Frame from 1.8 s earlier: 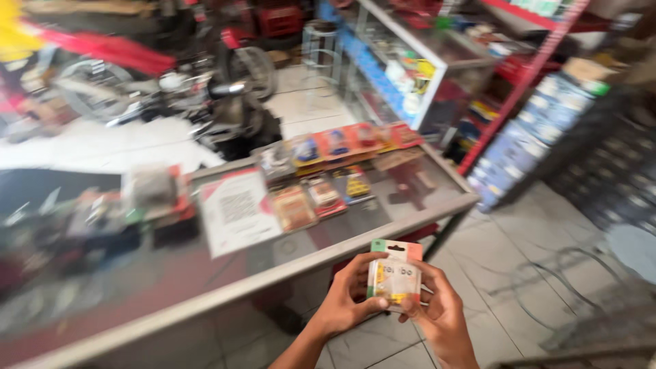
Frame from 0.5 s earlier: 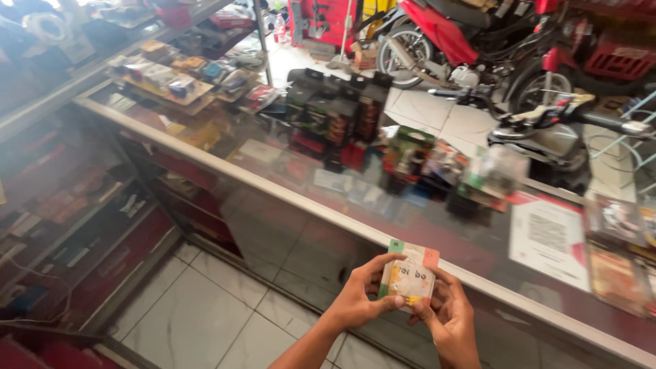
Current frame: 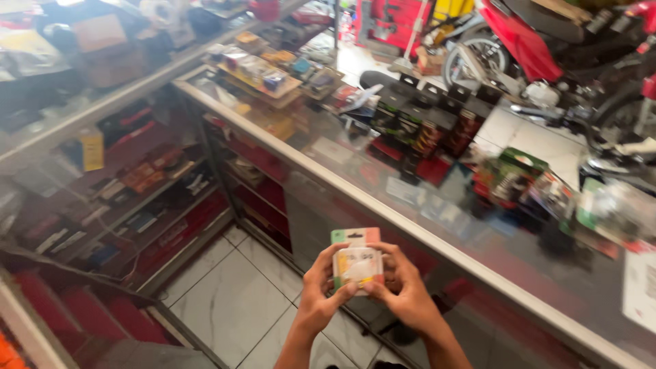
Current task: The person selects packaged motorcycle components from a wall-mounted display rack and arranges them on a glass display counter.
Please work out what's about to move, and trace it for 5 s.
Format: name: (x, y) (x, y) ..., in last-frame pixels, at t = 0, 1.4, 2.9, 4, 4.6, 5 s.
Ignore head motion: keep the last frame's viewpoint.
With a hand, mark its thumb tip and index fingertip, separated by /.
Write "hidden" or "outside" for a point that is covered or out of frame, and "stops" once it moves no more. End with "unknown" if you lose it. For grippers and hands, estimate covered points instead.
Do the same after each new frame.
green, white and red blister pack of yellow rollers: (357, 261) (209, 69) (258, 33) (261, 33) (264, 37) (258, 31)
left hand: (356, 286)/(347, 245) (222, 105)/(217, 85) (250, 72)/(259, 53) (253, 68)/(261, 54) stops
right hand: (366, 285)/(370, 247) (223, 107)/(226, 82) (268, 75)/(292, 63) (270, 71)/(291, 61) (269, 71)/(292, 58) (265, 65)/(287, 52)

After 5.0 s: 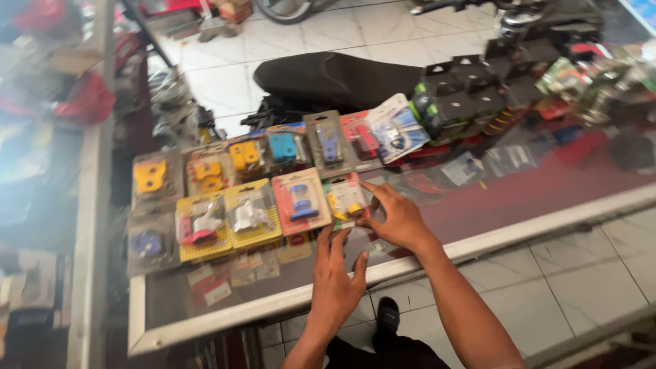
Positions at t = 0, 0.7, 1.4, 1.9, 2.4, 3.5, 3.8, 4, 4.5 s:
left hand: (364, 255)/(347, 228) (344, 250)/(334, 236) (522, 315)/(525, 300) outside outside outside outside outside outside
right hand: (355, 226)/(360, 181) (367, 236)/(370, 205) (583, 347)/(597, 315) outside outside outside outside outside outside

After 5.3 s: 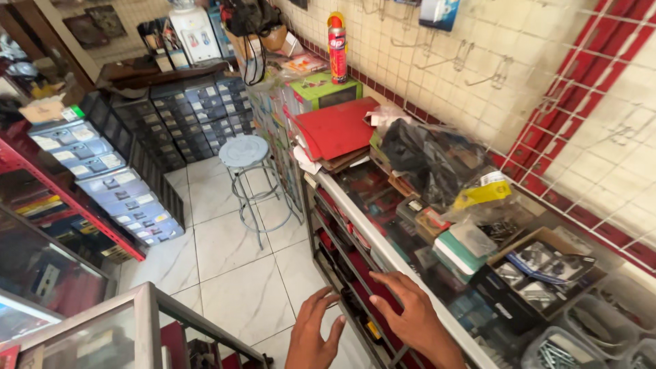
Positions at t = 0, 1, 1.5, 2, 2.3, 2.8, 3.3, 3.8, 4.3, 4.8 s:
blue KNZ blister pack: (439, 8) (439, 8) (439, 8) (439, 8) (439, 8) (439, 8) outside outside (434, 1) (420, 3)
left hand: (344, 317)/(338, 295) (294, 219)/(291, 207) (328, 149)/(328, 139) (342, 94)/(345, 83) (346, 55)/(349, 45) outside outside outside outside outside
right hand: (374, 298)/(373, 274) (321, 179)/(324, 167) (350, 132)/(355, 120) (357, 85)/(363, 69) (362, 40)/(369, 24) outside outside outside outside outside

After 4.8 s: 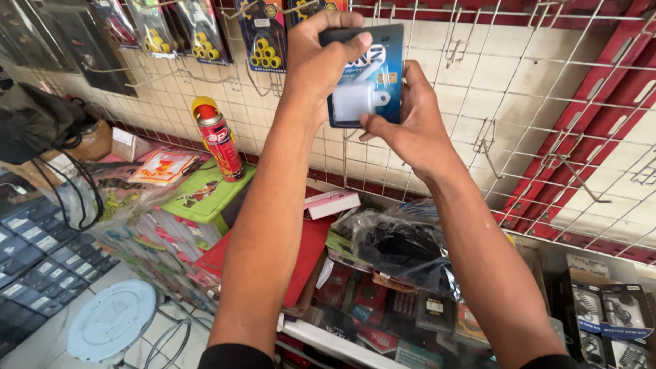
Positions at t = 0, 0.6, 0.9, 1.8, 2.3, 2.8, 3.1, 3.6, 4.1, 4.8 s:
blue KNZ blister pack: (364, 77) (367, 97) (361, 195) outside outside outside outside hidden hidden hidden
left hand: (369, 39)/(361, 22) (365, 124)/(352, 90) (375, 237)/(359, 201) outside outside unknown
right hand: (362, 118)/(376, 76) (379, 146)/(395, 95) (386, 234)/(395, 190) outside outside outside unknown

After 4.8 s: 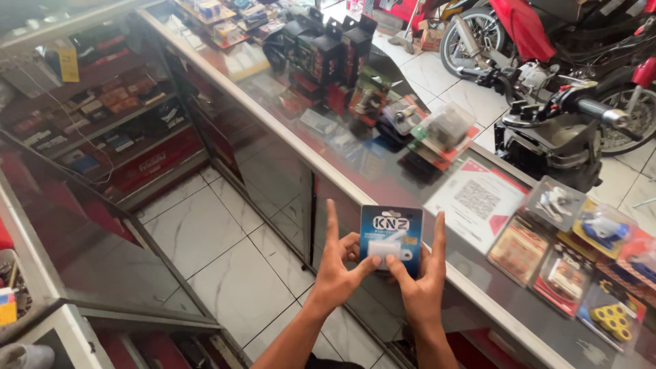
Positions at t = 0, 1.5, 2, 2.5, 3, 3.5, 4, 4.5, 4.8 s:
blue KNZ blister pack: (391, 239) (145, 146) (138, 101) (168, 80) (196, 59) (211, 51) (221, 62) (245, 72) (248, 69)
left hand: (379, 259)/(335, 206) (109, 143)/(88, 131) (103, 90)/(78, 79) (123, 60)/(102, 46) (155, 37)/(142, 20) (169, 16)/outside (181, 24)/(196, 12) (188, 23)/(193, 16) (193, 22)/(198, 13)
right hand: (389, 257)/(439, 214) (110, 137)/(126, 87) (103, 82)/(110, 47) (130, 61)/(149, 30) (157, 33)/(184, 11) (174, 20)/(203, 6) (178, 32)/(201, 13) (203, 49)/(221, 35) (208, 48)/(224, 33)

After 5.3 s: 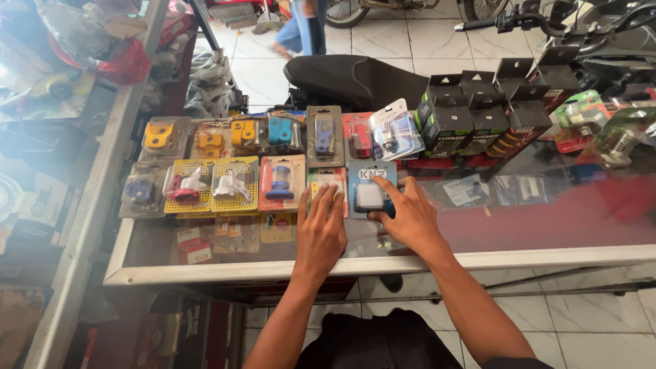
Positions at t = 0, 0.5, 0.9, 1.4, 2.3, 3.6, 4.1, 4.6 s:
left hand: (336, 214)/(340, 194) (337, 209)/(339, 191) (337, 208)/(336, 191) (339, 209)/(337, 193) (568, 321)/(581, 298) outside outside outside
right hand: (370, 219)/(374, 178) (368, 219)/(372, 175) (365, 214)/(369, 177) (367, 208)/(371, 172) (590, 328)/(601, 299) outside outside outside

